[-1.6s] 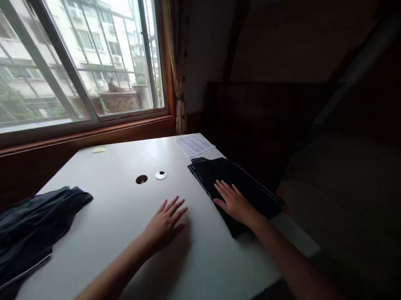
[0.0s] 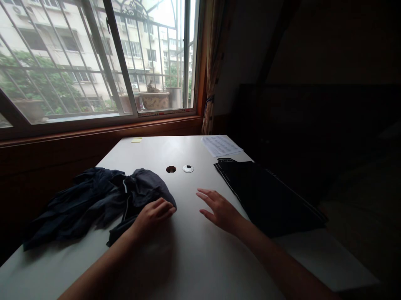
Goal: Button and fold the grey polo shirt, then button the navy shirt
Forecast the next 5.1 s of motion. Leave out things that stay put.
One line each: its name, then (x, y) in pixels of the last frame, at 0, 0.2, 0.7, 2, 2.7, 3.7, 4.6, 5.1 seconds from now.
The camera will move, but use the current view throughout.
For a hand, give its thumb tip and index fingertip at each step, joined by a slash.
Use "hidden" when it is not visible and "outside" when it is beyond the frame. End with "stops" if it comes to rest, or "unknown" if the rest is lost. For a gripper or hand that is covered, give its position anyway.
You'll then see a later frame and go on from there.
grey polo shirt: (139, 200) (161, 213) (177, 211) (172, 219) (172, 224) (174, 215) (170, 215) (182, 249)
left hand: (171, 215)/(177, 214) (194, 255)/(196, 251) (164, 203)/(168, 194) (146, 192)/(150, 188) (143, 211)/(144, 205) (136, 192)/(135, 191) (144, 203)/(143, 197) (161, 254)/(170, 242)
right hand: (203, 210)/(195, 194) (192, 213)/(182, 200) (214, 201)/(212, 202) (202, 205)/(199, 204) (203, 201)/(201, 198) (223, 185)/(222, 186) (203, 203)/(203, 193) (214, 241)/(202, 227)

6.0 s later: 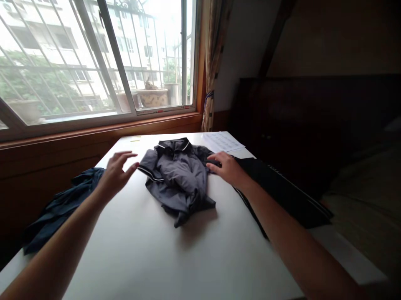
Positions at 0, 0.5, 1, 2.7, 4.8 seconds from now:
grey polo shirt: (180, 178) (180, 176) (184, 186) (170, 229) (169, 239)
left hand: (139, 165)/(138, 157) (176, 208)/(184, 202) (142, 202)/(144, 202) unknown
right hand: (208, 164)/(208, 159) (204, 204)/(205, 201) (222, 194)/(224, 197) (265, 262)/(267, 269) (217, 189)/(215, 178)

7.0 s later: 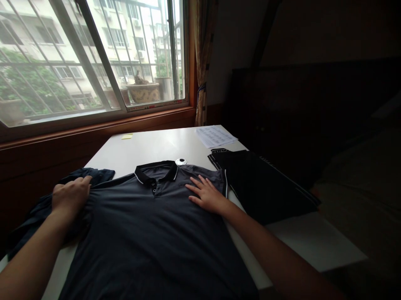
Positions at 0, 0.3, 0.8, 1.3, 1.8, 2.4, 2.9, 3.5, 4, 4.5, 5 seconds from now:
left hand: (92, 184)/(93, 181) (103, 181)/(102, 175) (139, 182)/(135, 173) (129, 189)/(126, 179) (127, 195)/(123, 184) unknown

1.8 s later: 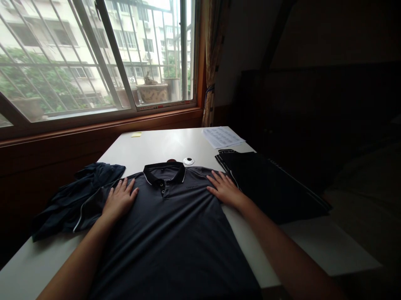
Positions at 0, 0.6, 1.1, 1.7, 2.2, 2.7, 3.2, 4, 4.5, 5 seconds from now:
grey polo shirt: (169, 233) (169, 233) (170, 233) (168, 230) (168, 226) stops

